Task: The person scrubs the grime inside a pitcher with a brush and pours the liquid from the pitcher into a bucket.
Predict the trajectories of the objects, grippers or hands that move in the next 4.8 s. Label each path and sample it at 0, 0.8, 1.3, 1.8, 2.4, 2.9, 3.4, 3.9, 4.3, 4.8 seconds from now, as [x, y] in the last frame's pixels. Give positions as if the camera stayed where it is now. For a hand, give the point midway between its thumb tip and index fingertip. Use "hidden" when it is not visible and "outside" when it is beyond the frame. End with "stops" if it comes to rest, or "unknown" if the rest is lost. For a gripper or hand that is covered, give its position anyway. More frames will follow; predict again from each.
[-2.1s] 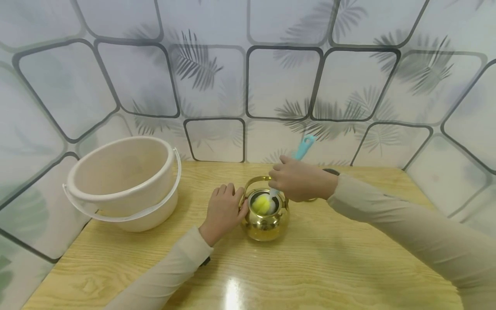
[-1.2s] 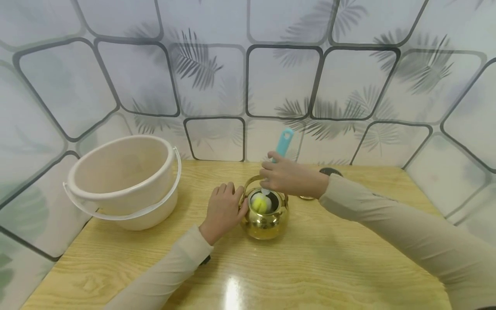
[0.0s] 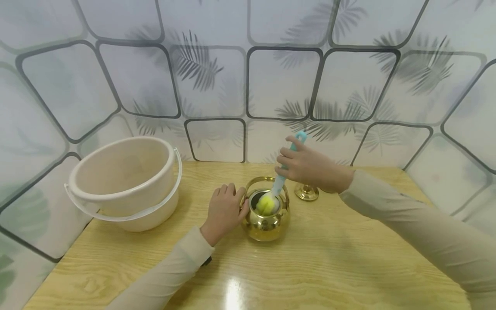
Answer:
blue-handled brush with yellow and white sponge head: [283, 174] [272, 177] [272, 174] [277, 176] [273, 176] [273, 175] [281, 178] [271, 178] [268, 175] [274, 178]
right hand: [285, 167] [274, 172] [273, 170] [281, 171] [275, 173] [278, 171] [285, 174] [274, 173] [271, 172] [277, 173]

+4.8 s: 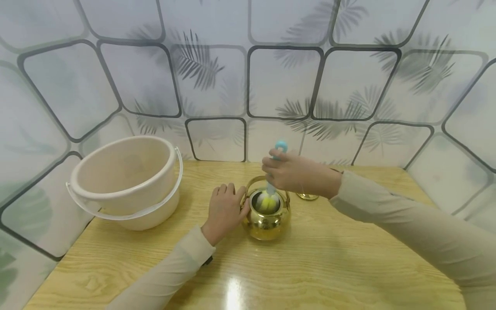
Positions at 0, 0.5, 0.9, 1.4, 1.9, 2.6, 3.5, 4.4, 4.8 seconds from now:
blue-handled brush with yellow and white sponge head: [274, 177] [273, 180] [268, 177] [271, 172] [283, 174] [271, 173] [287, 178] [274, 174] [281, 177]

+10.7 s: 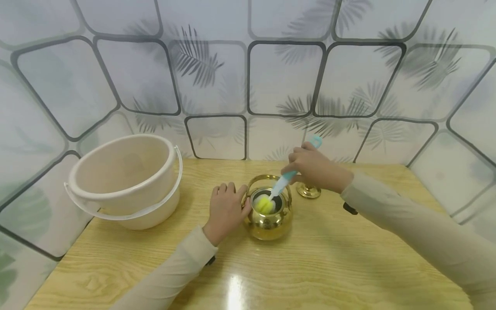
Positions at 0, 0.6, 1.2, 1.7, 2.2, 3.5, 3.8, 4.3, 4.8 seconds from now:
blue-handled brush with yellow and white sponge head: [289, 176] [285, 180] [275, 177] [285, 173] [283, 177] [280, 177] [279, 177] [280, 177] [277, 182]

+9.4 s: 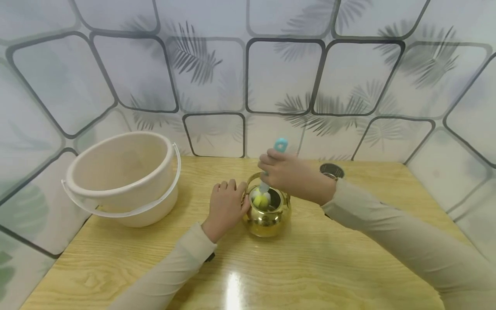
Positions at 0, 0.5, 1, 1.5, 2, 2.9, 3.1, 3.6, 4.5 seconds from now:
blue-handled brush with yellow and white sponge head: [270, 174] [280, 177] [279, 171] [274, 177] [284, 174] [277, 180] [281, 178] [273, 173] [287, 172]
right hand: [273, 173] [284, 176] [281, 169] [274, 178] [286, 175] [279, 183] [285, 179] [277, 168] [289, 169]

